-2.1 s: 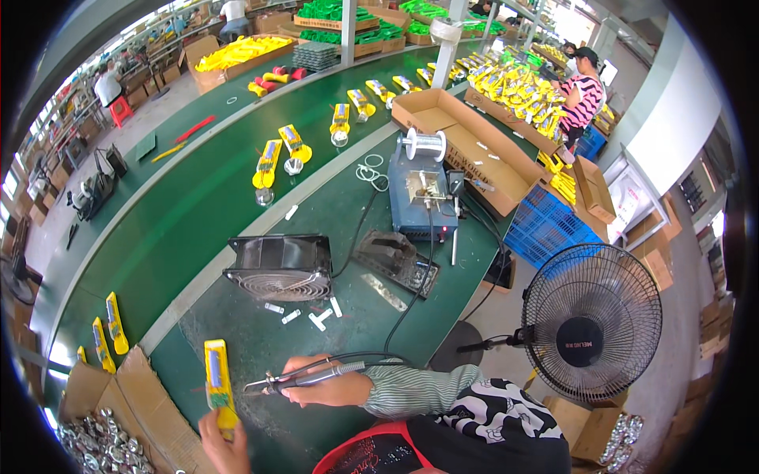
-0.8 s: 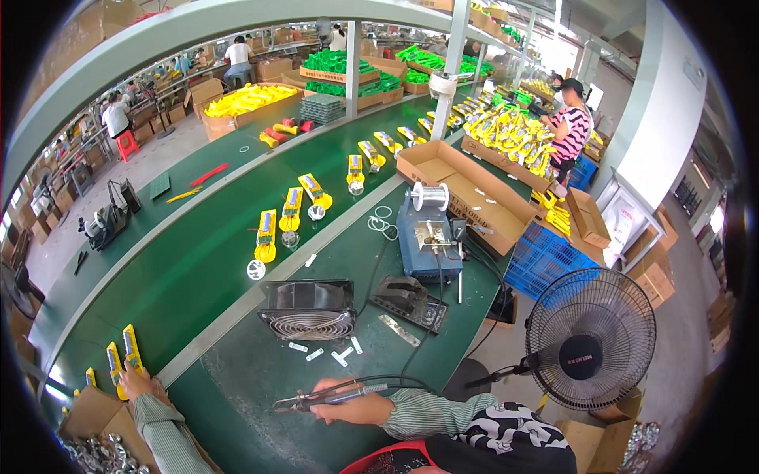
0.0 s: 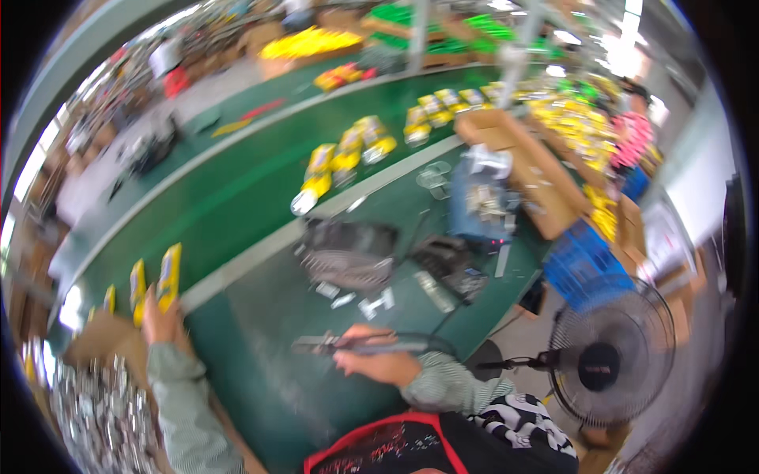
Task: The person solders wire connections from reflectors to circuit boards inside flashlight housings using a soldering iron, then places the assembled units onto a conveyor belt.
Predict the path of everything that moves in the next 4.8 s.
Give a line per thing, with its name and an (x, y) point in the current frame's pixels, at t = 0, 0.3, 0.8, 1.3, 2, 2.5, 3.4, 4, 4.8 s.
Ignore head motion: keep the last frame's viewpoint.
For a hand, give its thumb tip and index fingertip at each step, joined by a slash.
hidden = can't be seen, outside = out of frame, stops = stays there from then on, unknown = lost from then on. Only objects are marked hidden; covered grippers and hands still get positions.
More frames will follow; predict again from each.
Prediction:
soldering iron: (358, 344) (370, 341) (367, 356) (351, 368) (323, 370) (325, 369) (334, 368) (328, 368) (323, 370)
yellow flashlight housing: (168, 277) (248, 352) (265, 369) stops
silver reflector with wires: hidden (184, 430) (164, 432) (223, 430) hidden hidden (252, 422) hidden hidden
left hand: (177, 302)/(155, 285) (265, 385)/(233, 363) (195, 425)/(179, 412) (217, 406)/(216, 406) (263, 401)/(259, 399) (263, 401)/(259, 399) (250, 432)/(244, 430) (258, 399)/(253, 399) (260, 401)/(256, 401)
right hand: (340, 356)/(338, 348) (357, 353)/(356, 343) (353, 365)/(352, 354) (334, 378)/(333, 369) (307, 383)/(305, 375) (308, 383)/(306, 374) (318, 381)/(316, 371) (309, 382)/(307, 371) (306, 383)/(303, 374)

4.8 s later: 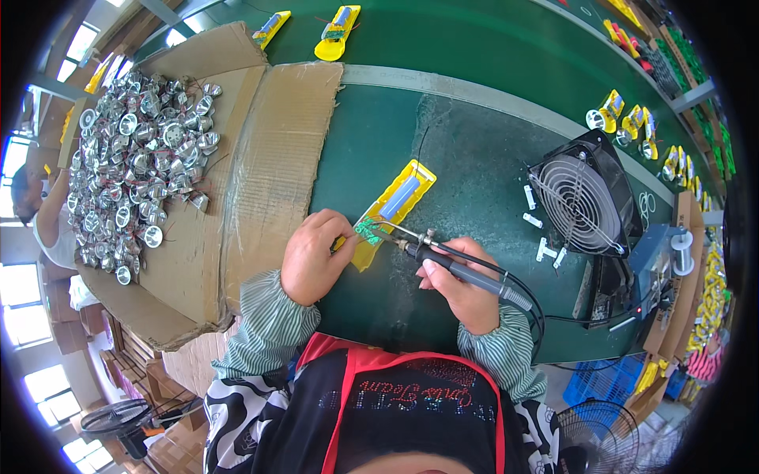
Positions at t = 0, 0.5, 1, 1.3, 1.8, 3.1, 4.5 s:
soldering iron: (460, 270) (482, 279) (513, 274) (516, 268) (514, 268) (510, 288) (465, 268)
yellow flashlight housing: (393, 211) (393, 211) (454, 139) (555, 70) (591, 89) stops
yellow flashlight housing: (338, 32) (338, 32) (338, 32) (338, 32) (362, 21) (393, 210) (393, 210)
silver reflector with wires: hidden hidden hidden (561, 98) (577, 107) stops
left hand: (351, 241)/(346, 236) (353, 244)/(346, 236) (428, 184)/(420, 149) (526, 96)/(525, 74) (355, 50)/(342, 16) (220, 164)/(217, 161) (357, 241)/(351, 241)
right hand: (430, 267)/(435, 255) (453, 276)/(458, 264) (496, 271)/(502, 260) (503, 263)/(508, 255) (496, 260)/(500, 253) (488, 284)/(494, 271) (435, 266)/(439, 253)

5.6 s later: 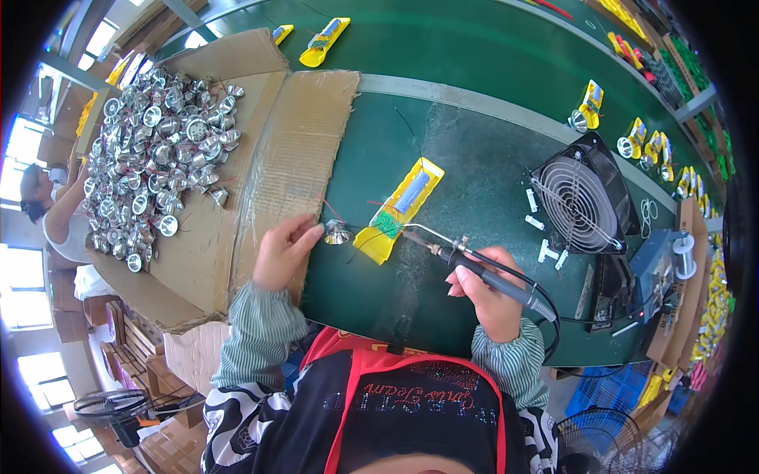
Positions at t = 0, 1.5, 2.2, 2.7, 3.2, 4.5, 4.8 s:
soldering iron: (486, 276) (480, 269) (512, 278) (531, 268) (522, 263) (510, 287) (496, 285)
yellow flashlight housing: (400, 210) (400, 210) (417, 201) (559, 79) (581, 82) stops
yellow flashlight housing: (324, 41) (324, 41) (324, 41) (324, 41) (372, 19) (389, 209) (389, 209)
silver reflector with wires: (336, 232) hidden hidden (543, 102) (563, 101) stops
silver reflector with wires: hidden hidden hidden hidden hidden (211, 156) (250, 189)
left hand: (319, 230)/(314, 223) (371, 240)/(366, 238) (387, 258)/(383, 224) (529, 107)/(528, 81) (358, 50)/(353, 19) (227, 174)/(225, 175) (317, 208)/(320, 202)
right hand: (461, 271)/(466, 261) (453, 267)/(458, 255) (491, 271)/(496, 263) (513, 263)/(518, 255) (507, 260)/(512, 252) (491, 283)/(498, 271) (473, 280)/(479, 269)

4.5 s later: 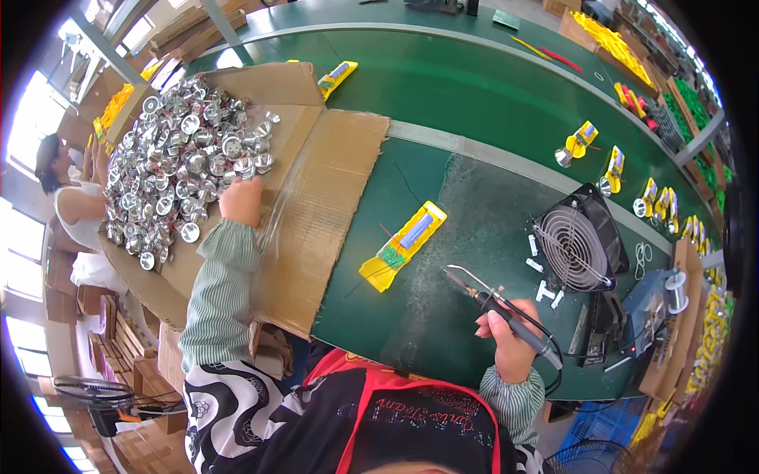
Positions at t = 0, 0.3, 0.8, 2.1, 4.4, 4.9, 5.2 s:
soldering iron: (510, 320) (498, 317) (476, 305) (475, 300) (474, 293) (492, 306) (501, 311)
silver reflector with wires: (243, 173) (279, 206) (368, 281) hidden hidden hidden hidden
left hand: (255, 192)/(254, 193) (342, 236)/(345, 231) (373, 267)/(373, 260) (380, 266)/(378, 262) (377, 262)/(373, 261) (378, 262)/(374, 262) (380, 287)/(377, 265)
right hand: (493, 316)/(500, 306) (478, 311)/(483, 302) (449, 300)/(453, 289) (447, 296)/(453, 287) (448, 289)/(454, 280) (469, 301)/(473, 293) (479, 302)/(483, 296)

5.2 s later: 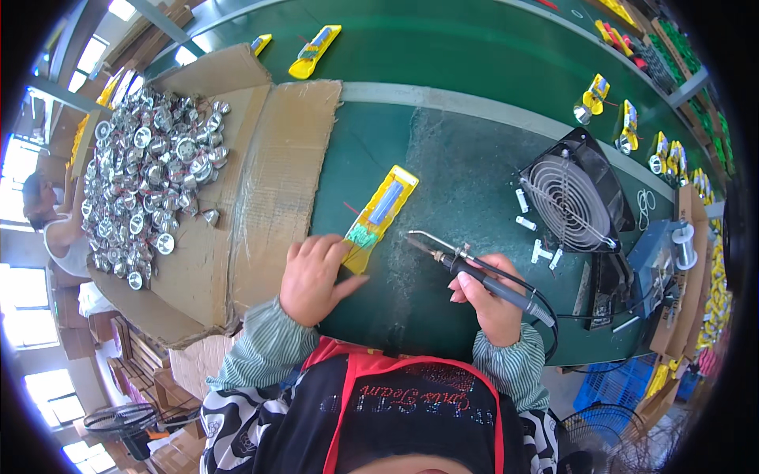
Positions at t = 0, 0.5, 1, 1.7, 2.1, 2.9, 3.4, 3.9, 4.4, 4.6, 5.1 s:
soldering iron: (489, 282) (516, 274) (512, 272) (508, 280) (504, 289) (478, 291) (453, 280) (452, 280) (467, 288) (472, 290) (466, 287)
yellow flashlight housing: (379, 218) (532, 93) (580, 89) stops
yellow flashlight housing: (314, 51) (314, 51) (342, 33) (380, 200) (379, 225) stops
silver reflector with wires: hidden hidden hidden hidden hidden (319, 267) hidden hidden hidden (331, 279) (331, 273)
left hand: (355, 270)/(346, 247) (507, 122)/(503, 97) (350, 61)/(340, 27) (372, 242)/(373, 199) (203, 214)/(196, 213) (318, 238)/(316, 232) (349, 257)/(343, 256) (350, 256)/(346, 255) (349, 259)/(346, 254) (331, 263)/(312, 237) (339, 251)/(337, 250)
right hand: (463, 275)/(466, 267) (494, 268)/(498, 260) (491, 264)/(495, 257) (489, 273)/(496, 265) (482, 281)/(488, 272) (451, 287)/(456, 274) (421, 281)/(425, 268) (423, 280)/(427, 268) (436, 286)/(441, 274) (440, 287)/(445, 274) unknown

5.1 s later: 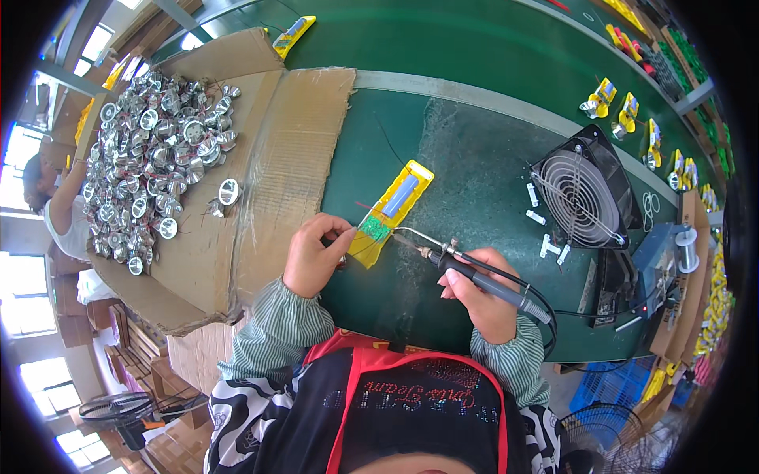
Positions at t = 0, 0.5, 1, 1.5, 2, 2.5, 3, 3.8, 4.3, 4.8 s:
soldering iron: (479, 277) (473, 274) (470, 270) (467, 266) (495, 271) (516, 274) (521, 268) (520, 267) (519, 280) (515, 287)
yellow flashlight housing: (390, 213) (390, 213) (390, 213) (390, 213) (390, 213) (449, 164) (593, 80) stops
yellow flashlight housing: (293, 36) (293, 36) (293, 36) (293, 36) (293, 36) (293, 36) (293, 36) (364, 63) (380, 199) (379, 202)
silver reflector with wires: (342, 260) hidden hidden hidden hidden hidden (580, 95) stops
left hand: (350, 238)/(347, 237) (357, 242)/(349, 238) (358, 240)/(354, 238) (357, 241)/(352, 238) (357, 238)/(351, 238) (424, 215)/(414, 183) (490, 65)/(493, 42) (346, 95)/(339, 56) (353, 237)/(341, 194) (241, 212)/(238, 201)

